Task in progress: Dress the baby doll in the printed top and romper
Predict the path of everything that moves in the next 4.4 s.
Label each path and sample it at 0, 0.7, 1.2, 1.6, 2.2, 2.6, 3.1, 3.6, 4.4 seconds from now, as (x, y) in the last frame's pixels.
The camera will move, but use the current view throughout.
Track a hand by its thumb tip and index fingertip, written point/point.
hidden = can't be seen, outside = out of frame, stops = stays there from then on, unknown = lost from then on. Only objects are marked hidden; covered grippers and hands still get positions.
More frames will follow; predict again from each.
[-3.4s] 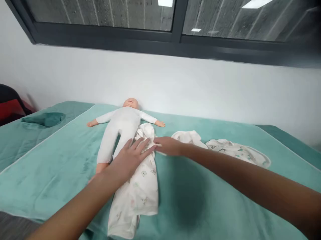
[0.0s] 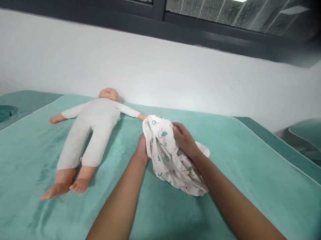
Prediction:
printed baby top: (168, 155) (165, 154) (166, 151) (130, 172) outside outside outside (163, 236) (162, 172)
printed romper pants: hidden (245, 168) (254, 169) stops
left hand: (152, 122)/(163, 123) (133, 117)/(144, 114) unknown
right hand: (176, 126)/(172, 122) (243, 149)/(249, 151) (150, 167)/(151, 154) (168, 164)/(160, 160) (163, 215)/(153, 202) (165, 218)/(164, 222) unknown

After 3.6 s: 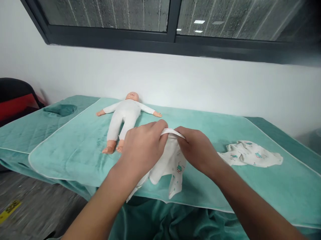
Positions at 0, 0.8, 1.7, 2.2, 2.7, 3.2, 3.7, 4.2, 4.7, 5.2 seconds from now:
printed baby top: (168, 162) (170, 148) (171, 134) (170, 133) (170, 132) (171, 133) (170, 132) (174, 132) (175, 133) (169, 135)
left hand: (162, 132)/(163, 134) (151, 125)/(146, 123) (161, 123)/(162, 116) (164, 124)/(162, 120) (165, 135)/(164, 130) (161, 147)/(163, 148) (161, 147)/(162, 149) (160, 145)/(162, 146) (159, 144)/(161, 144) (149, 139)/(153, 136)
right hand: (182, 139)/(177, 143) (208, 132)/(202, 131) (180, 124)/(183, 123) (175, 123)/(178, 121) (181, 147)/(180, 135) (213, 151)/(199, 143) (186, 147)/(180, 139) (155, 125)/(156, 122) (157, 123)/(157, 121) (171, 126)/(172, 122)

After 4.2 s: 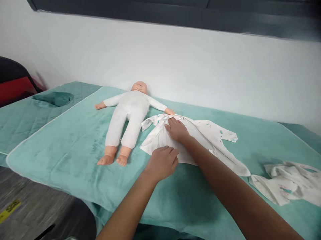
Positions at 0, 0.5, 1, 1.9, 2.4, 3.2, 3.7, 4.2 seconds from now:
printed baby top: (193, 139) (194, 140) (185, 141) (195, 141) (196, 141) (197, 140) (175, 142) (165, 136)
left hand: (175, 157)/(177, 157) (173, 155)/(175, 154) (160, 147)/(165, 143) (162, 141)/(164, 138) (163, 145)/(169, 142) (146, 144)/(151, 137) (101, 134)/(103, 128) (117, 106)/(124, 107)
right hand: (166, 125)/(167, 121) (169, 124)/(168, 121) (187, 129)/(188, 123) (164, 123)/(165, 122) (167, 121)/(169, 118) (171, 119)/(169, 111) (150, 106)/(149, 104) (133, 88)/(140, 94)

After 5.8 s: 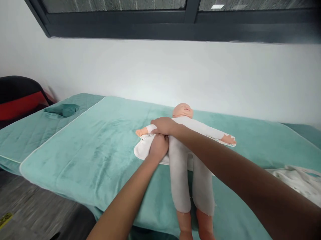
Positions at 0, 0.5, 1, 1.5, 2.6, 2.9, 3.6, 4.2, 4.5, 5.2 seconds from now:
baby doll: (188, 143) (188, 143) (191, 146) (190, 144) (191, 140) (191, 140) (191, 140) (190, 141) (178, 134) (176, 134)
printed baby top: (163, 152) (164, 147) (162, 146) (164, 142) (175, 154) (176, 131) (179, 149) (173, 127) (203, 151) (212, 148)
left hand: (167, 135)/(170, 134) (149, 127)/(149, 126) (150, 122)/(150, 123) (170, 129)/(170, 130) (203, 118)/(206, 121) (182, 144)/(178, 143) (191, 123)/(192, 117) (210, 129)/(211, 127) (196, 119)/(200, 119) (192, 124)/(193, 122)
right hand: (152, 133)/(154, 129) (158, 124)/(158, 121) (162, 127)/(167, 126) (176, 121)/(176, 116) (203, 128)/(203, 128) (204, 130)/(201, 133) (220, 137)/(213, 134) (208, 136)/(207, 138) (217, 133)/(214, 135) (235, 123)/(219, 131)

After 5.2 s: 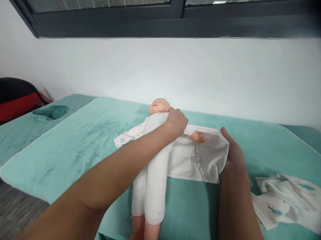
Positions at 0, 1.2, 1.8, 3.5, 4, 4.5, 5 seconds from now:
baby doll: (157, 140) (142, 166) stops
printed baby top: (195, 156) (154, 155) (152, 156) stops
printed romper pants: (288, 202) (288, 202) (288, 202) hidden (166, 227) outside hidden
left hand: (178, 128)/(180, 126) (143, 165)/(141, 157) (130, 211)/(138, 207) (163, 211)/(166, 190) (126, 214)/(149, 204) unknown
right hand: (220, 129)/(204, 137) (178, 147)/(176, 147) (188, 196)/(187, 198) unknown

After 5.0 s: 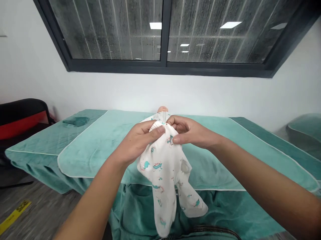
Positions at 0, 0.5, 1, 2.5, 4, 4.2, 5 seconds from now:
printed romper pants: (166, 172) (174, 161) (169, 165) (167, 160) (168, 143) (168, 142) (165, 139)
left hand: (165, 127)/(165, 136) (171, 143)/(169, 144) (170, 138)/(173, 142) (170, 147)/(171, 147) (165, 127)/(168, 124) (165, 127)/(167, 125) (163, 131)/(162, 130)
right hand: (171, 140)/(168, 133) (171, 140)/(171, 140) (182, 149)/(177, 147) (178, 148)/(176, 148) (176, 131)/(175, 127) (176, 130)/(174, 127) (165, 130)/(165, 131)

